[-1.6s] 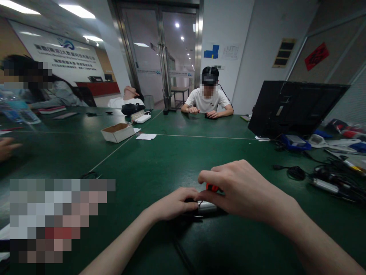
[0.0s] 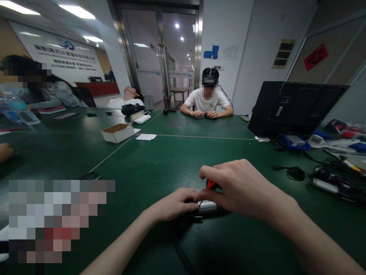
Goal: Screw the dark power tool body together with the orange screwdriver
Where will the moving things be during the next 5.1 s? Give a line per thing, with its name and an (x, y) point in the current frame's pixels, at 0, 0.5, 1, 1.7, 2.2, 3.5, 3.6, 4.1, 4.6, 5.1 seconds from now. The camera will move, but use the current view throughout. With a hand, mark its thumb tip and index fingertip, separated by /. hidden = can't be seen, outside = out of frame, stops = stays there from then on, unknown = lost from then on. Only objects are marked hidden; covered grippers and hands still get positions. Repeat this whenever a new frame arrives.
right hand: (200, 192)/(207, 185) (200, 193)/(208, 185) (201, 194)/(204, 183) (204, 188)/(205, 184) (199, 192)/(205, 186) (203, 189)/(204, 182) (204, 189)/(204, 183) (200, 192)/(198, 181) (199, 192)/(199, 182) (200, 192)/(201, 185)

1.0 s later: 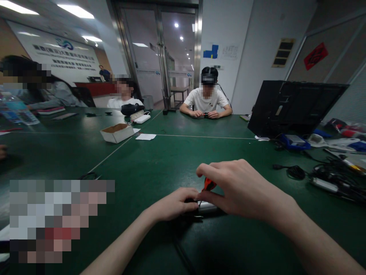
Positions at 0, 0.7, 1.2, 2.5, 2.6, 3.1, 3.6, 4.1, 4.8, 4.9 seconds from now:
orange and black screwdriver: (208, 184) (210, 185) (208, 185) (208, 183) (208, 184) (204, 186) (206, 185) (206, 186) (205, 182) (204, 176)
left hand: (200, 209)/(205, 209) (200, 208)/(206, 208) (199, 209)/(204, 208) (199, 209)/(205, 208) (200, 210)/(204, 210) (203, 212)/(205, 207) (201, 210)/(204, 208) (200, 210)/(204, 202) (199, 209)/(201, 201) (199, 208)/(200, 200)
right hand: (201, 194)/(203, 183) (204, 188)/(205, 184) (199, 192)/(205, 185) (203, 189)/(204, 182) (204, 189)/(204, 183) (200, 192)/(197, 181) (199, 192)/(198, 181) (200, 192)/(200, 184) (199, 188)/(196, 175) (199, 182)/(196, 165)

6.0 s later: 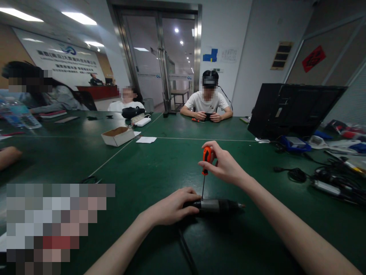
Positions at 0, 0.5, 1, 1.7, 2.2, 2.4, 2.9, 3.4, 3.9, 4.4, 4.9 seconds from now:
orange and black screwdriver: (205, 166) (206, 165) (203, 166) (208, 166) (204, 165) (209, 166) (204, 166) (205, 166) (208, 166) (213, 160) (208, 188)
right hand: (200, 165)/(202, 151) (201, 161)/(202, 149) (203, 160)/(200, 147) (204, 157)/(207, 148) (205, 156)/(202, 147) (203, 155)/(210, 147) (205, 154)/(203, 147) (203, 156)/(202, 147) (202, 157)/(207, 149) (212, 153)/(206, 145) (203, 199)/(202, 198)

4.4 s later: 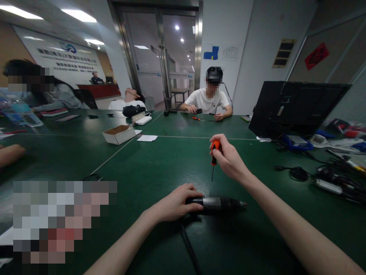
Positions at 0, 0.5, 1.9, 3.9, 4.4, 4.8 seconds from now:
orange and black screwdriver: (214, 158) (209, 186) (229, 205) hidden hidden (208, 197)
dark corded power tool with silver band: (211, 203) (211, 203) (211, 211) hidden outside outside
left hand: (202, 207)/(206, 201) (202, 208)/(206, 204) (201, 234)/(206, 207) (205, 207)/(206, 204) (196, 201)/(199, 203) (197, 200)/(199, 202)
right hand: (214, 151)/(208, 143) (204, 197)/(203, 196) (225, 222)/(221, 206) unknown

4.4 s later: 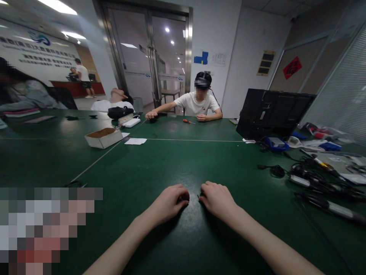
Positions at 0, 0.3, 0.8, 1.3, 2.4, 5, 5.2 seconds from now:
orange and black screwdriver: hidden (198, 198) (202, 201) (207, 205) (355, 210) (345, 213) (329, 214)
dark corded power tool with silver band: (335, 208) (335, 208) (335, 208) (335, 208) (332, 207) (322, 207) (306, 208)
left hand: (187, 203)/(190, 204) (187, 201)/(189, 203) (193, 195)/(193, 199) (195, 195)/(192, 203) (191, 198)/(192, 201) stops
right hand: (202, 197)/(203, 196) (199, 194)/(198, 197) (197, 196)/(195, 197) (196, 198)/(192, 198) (341, 207)/(339, 207) (329, 214)/(326, 209) unknown

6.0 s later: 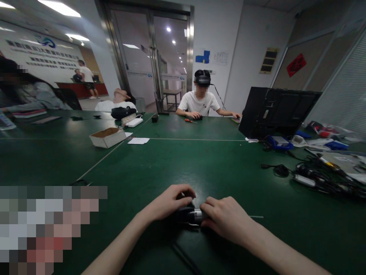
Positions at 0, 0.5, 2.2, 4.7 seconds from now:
orange and black screwdriver: (252, 216) (242, 211) (195, 195) (190, 200)
dark corded power tool with silver band: (196, 216) (188, 214) (189, 217) (186, 216)
left hand: (193, 200)/(196, 200) (189, 228)/(194, 206) (188, 223)/(192, 211) (190, 217)/(196, 202)
right hand: (204, 224)/(204, 214) (195, 220)/(196, 209) (188, 197)/(191, 198) (190, 207)/(186, 201)

